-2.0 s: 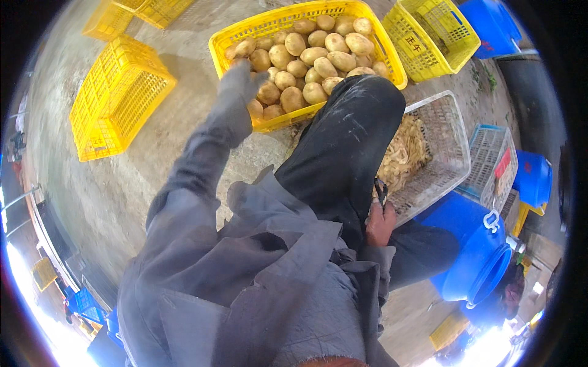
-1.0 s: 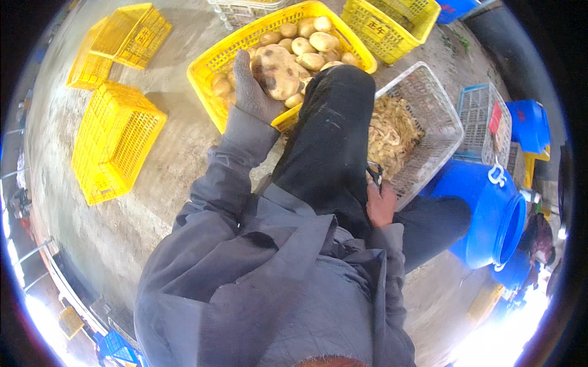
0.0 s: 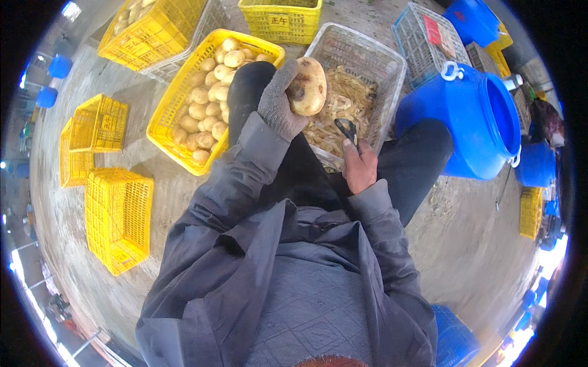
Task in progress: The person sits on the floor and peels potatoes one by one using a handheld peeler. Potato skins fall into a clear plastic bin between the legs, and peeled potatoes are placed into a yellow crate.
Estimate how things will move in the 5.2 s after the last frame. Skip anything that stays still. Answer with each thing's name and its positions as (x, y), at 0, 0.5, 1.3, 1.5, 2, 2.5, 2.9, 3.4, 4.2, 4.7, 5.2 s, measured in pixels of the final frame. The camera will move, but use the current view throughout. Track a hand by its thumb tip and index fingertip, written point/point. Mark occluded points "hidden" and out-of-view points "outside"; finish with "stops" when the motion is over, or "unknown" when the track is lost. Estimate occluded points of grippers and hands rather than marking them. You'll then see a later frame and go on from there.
large potato with dark blemishes: (307, 86) (331, 111) (330, 105) (323, 106) (326, 106) (328, 125) (325, 100) (329, 109) (325, 105) (320, 106) (318, 103)
black handheld peeler: (346, 129) (345, 98) (342, 89) (336, 120) (342, 106) (342, 112) (327, 132) (340, 91) (341, 91) (329, 133) (330, 98)
left hand: (288, 64)/(304, 64) (324, 87)/(337, 94) (320, 82)/(332, 86) (310, 82)/(324, 89) (314, 82)/(327, 89) (316, 97)/(331, 103) (311, 80)/(325, 88) (318, 84)/(334, 91) (310, 80)/(330, 89) (306, 82)/(316, 87) (302, 81)/(321, 86)
right hand: (347, 144)/(349, 144) (349, 107)/(352, 117) (352, 99)/(350, 110) (338, 127)/(340, 136) (351, 114)/(349, 126) (344, 122)/(344, 134) (333, 141)/(336, 147) (348, 97)/(348, 110) (348, 102)/(346, 116) (331, 144)/(336, 153) (335, 109)/(340, 120)

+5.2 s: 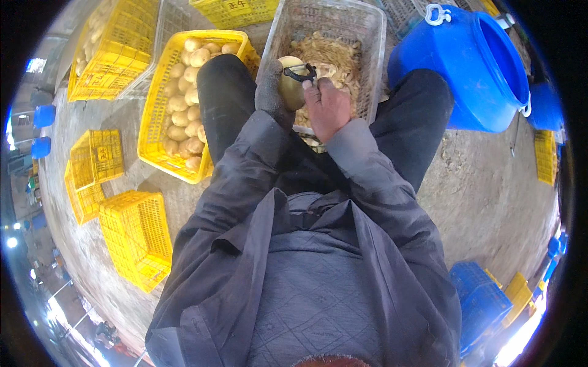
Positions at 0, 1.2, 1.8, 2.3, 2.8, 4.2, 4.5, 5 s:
large potato with dark blemishes: (291, 83) (280, 78) (287, 81) (299, 87) (286, 80) (301, 91) (286, 83) (292, 85)
black handheld peeler: (301, 74) (305, 102) (299, 114) (312, 68) (304, 124) (314, 75) (302, 114) (309, 84)
left hand: (268, 63)/(291, 62) (260, 65)/(274, 64) (264, 64)/(282, 63) (279, 65)/(305, 67) (267, 61)/(278, 61) (280, 65)/(302, 70) (262, 63)/(286, 67) (260, 62)/(293, 65)
right hand: (310, 85)/(319, 95) (311, 113)/(313, 128) (308, 123)/(306, 131) (322, 77)/(328, 91) (311, 128)/(317, 134) (326, 86)/(328, 97) (310, 122)/(318, 123) (316, 98)/(325, 105)

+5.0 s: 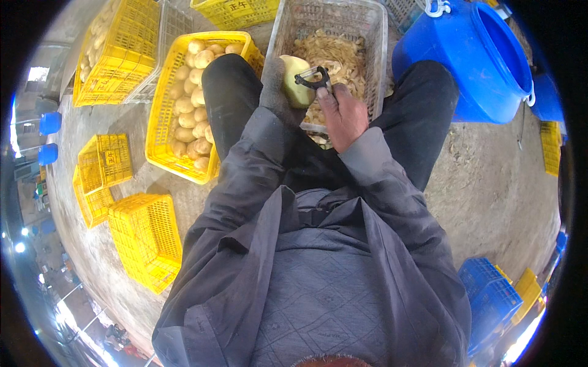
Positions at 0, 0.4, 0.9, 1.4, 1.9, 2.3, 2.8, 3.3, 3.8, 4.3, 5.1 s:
large potato with dark blemishes: (297, 82) (283, 76) (294, 81) (306, 94) (283, 81) (289, 83) (276, 77) (289, 81) (274, 74) (287, 74) (285, 71)
black handheld peeler: (314, 80) (314, 115) (320, 95) (316, 85) (320, 105) (306, 96) (309, 125) (299, 79) (314, 116) (299, 90) (303, 86)
left hand: (264, 59)/(297, 61) (248, 60)/(282, 56) (283, 66)/(297, 61) (299, 70)/(313, 75) (255, 58)/(276, 60) (273, 63)/(287, 62) (251, 59)/(277, 62) (266, 58)/(284, 60) (247, 55)/(270, 58) (260, 53)/(280, 58) (269, 54)/(279, 52)
right hand: (322, 93)/(331, 100) (323, 124)/(332, 128) (329, 112)/(335, 111) (324, 99)/(330, 101) (328, 117)/(333, 123) (314, 108)/(322, 111) (322, 129)/(329, 131) (313, 92)/(321, 99) (322, 121)/(332, 125) (305, 109)/(316, 103) (311, 104)/(322, 100)

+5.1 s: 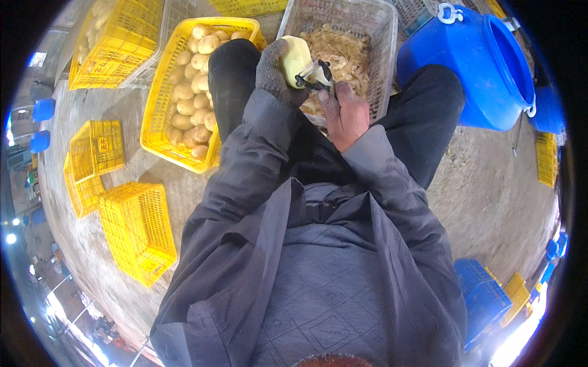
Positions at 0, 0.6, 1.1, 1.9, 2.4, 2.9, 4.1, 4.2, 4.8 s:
large potato with dark blemishes: (296, 61) (293, 60) (288, 59) (288, 61) (276, 55) (311, 70) (328, 83) (328, 83) (307, 70)
black handheld peeler: (315, 78) (311, 73) (315, 74) (312, 77) (319, 89) (325, 114) (350, 81) (346, 84) (344, 97)
left hand: (281, 43)/(291, 42) (273, 43)/(284, 40) (268, 41)/(283, 40) (269, 42)/(285, 42) (252, 39)/(267, 33) (330, 77)/(307, 46) (314, 61)/(321, 62) (313, 59)/(319, 60) (289, 48)/(294, 49)
right hand: (323, 97)/(333, 94) (320, 92)/(332, 93) (322, 91)/(331, 89) (320, 93)/(330, 92) (325, 104)/(335, 104) (327, 94)/(320, 102) (351, 95)/(362, 92) (346, 99)/(358, 95) (343, 107)/(354, 108)

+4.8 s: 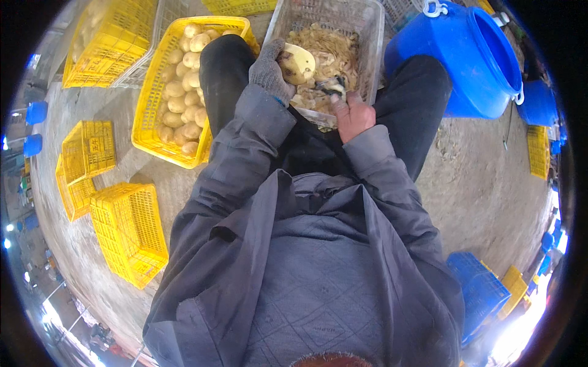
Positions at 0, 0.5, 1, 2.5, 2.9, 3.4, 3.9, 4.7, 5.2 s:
large potato with dark blemishes: (296, 64) (287, 53) (296, 41) (290, 49) (287, 41) (280, 45) (262, 40) stops
black handheld peeler: (333, 89) (317, 93) (312, 53) (313, 79) (298, 50) (298, 57) (297, 51) (279, 60) (294, 42)
left hand: (279, 43)/(284, 44) (265, 33)/(272, 32) (285, 21)/(289, 26) (273, 25)/(278, 27) (274, 22)/(280, 22) (263, 22)/(268, 25) (238, 19)/(258, 17) (264, 26)/(275, 29) (241, 22)/(260, 19)
right hand: (332, 97)/(342, 99) (318, 103)/(330, 100) (314, 65)/(325, 65) (315, 89)/(325, 85) (304, 61)/(316, 64) (304, 70)/(316, 72) (300, 63)/(311, 67) (285, 72)/(284, 94) (304, 52)/(291, 75)

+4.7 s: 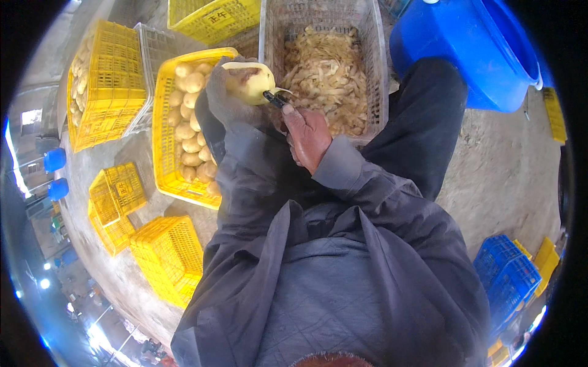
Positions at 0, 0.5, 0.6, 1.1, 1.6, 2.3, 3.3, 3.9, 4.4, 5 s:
large potato with dark blemishes: (249, 83) (253, 82) (258, 82) (247, 79) (263, 82) (259, 85) (302, 90) (305, 94) (266, 82) (271, 86)
black handheld peeler: (275, 99) (285, 76) (281, 84) (277, 114) (289, 93) (281, 126) (303, 138) (306, 74) (318, 115) (307, 123)
left hand: (246, 71)/(260, 68) (222, 70)/(241, 58) (234, 67)/(253, 59) (217, 70)/(238, 58) (272, 73)/(261, 68) (212, 81)/(240, 62) (259, 81)/(292, 67) (280, 77)/(295, 73) (241, 73)/(260, 64) (236, 76)/(259, 66)
right hand: (284, 112)/(289, 135) (298, 85)/(291, 113) (290, 95)/(288, 117) (289, 121)/(289, 134) (295, 104)/(289, 127) (289, 129)/(287, 150) (311, 141)/(317, 143) (319, 83)/(331, 88) (326, 126)/(333, 124) (315, 137)/(326, 132)

